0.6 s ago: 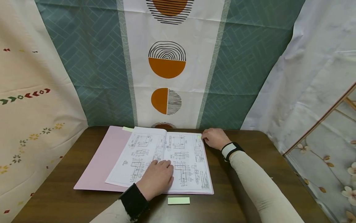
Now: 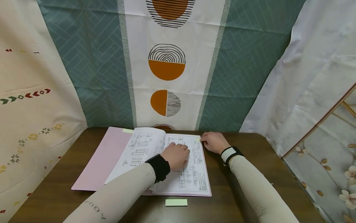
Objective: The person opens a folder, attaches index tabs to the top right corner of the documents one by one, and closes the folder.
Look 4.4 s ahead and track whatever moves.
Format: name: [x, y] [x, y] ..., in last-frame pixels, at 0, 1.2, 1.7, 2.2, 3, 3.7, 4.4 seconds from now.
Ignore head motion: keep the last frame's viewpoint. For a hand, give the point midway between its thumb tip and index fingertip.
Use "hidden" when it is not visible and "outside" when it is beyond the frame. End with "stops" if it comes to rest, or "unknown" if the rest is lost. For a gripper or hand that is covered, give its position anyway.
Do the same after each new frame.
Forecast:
left hand: [185, 157] [195, 144] [197, 147] [196, 144] [189, 153] [181, 182] [182, 191]
right hand: [201, 142] [201, 142] [201, 142] [201, 142] [202, 142] [201, 161] [200, 177]

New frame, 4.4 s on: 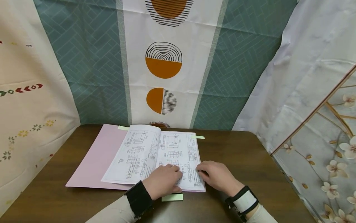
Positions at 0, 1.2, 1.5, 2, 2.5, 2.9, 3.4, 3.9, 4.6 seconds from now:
green index tab: [199, 137] [199, 137] [199, 137] [199, 137] [187, 131] [177, 111] [151, 105] hidden hidden
technical drawing sheet: [179, 159] [180, 158] [180, 157] [181, 156] [178, 152] [169, 146] [154, 144] [151, 147] [135, 152]
left hand: [179, 187] [179, 185] [179, 182] [178, 178] [168, 170] [156, 168] [138, 169] [136, 164] [159, 163]
right hand: [196, 173] [202, 180] [203, 180] [199, 185] stops

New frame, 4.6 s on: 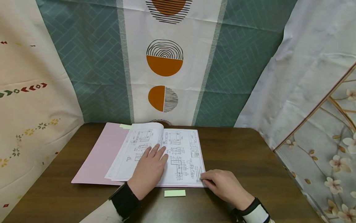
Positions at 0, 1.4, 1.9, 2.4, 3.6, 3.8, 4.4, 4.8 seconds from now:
left hand: [161, 160] [159, 166] [165, 168] [170, 187] [171, 196] [172, 195] [172, 193] [172, 191]

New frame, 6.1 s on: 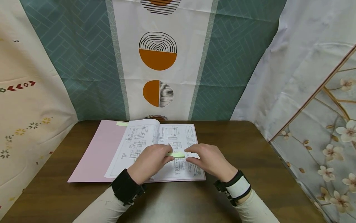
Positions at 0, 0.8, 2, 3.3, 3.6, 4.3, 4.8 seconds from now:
green sticky tab pad: [177, 155] [177, 155] [179, 160] [176, 165] [176, 171] [179, 185] [179, 188]
left hand: [171, 159] [173, 160] [176, 164] [169, 169] [169, 174] [172, 186] [170, 190]

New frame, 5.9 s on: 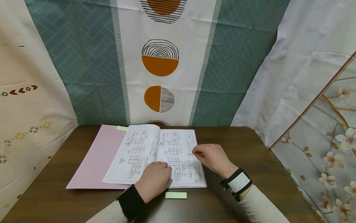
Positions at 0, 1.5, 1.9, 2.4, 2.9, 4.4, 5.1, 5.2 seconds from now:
green index tab: [190, 154] [194, 132] stops
left hand: [168, 178] [170, 177] [170, 176] [170, 175] [170, 176] [190, 144] stops
right hand: [192, 155] [196, 133] [195, 130] [196, 133] [195, 134] stops

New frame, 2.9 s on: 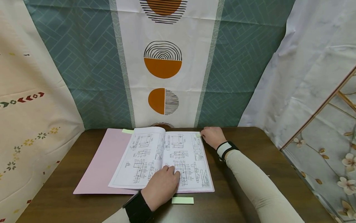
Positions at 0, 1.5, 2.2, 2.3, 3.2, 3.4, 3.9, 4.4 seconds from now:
left hand: [175, 180] [196, 146] [198, 145] [198, 144] [198, 144] [199, 146] [197, 142] [195, 143]

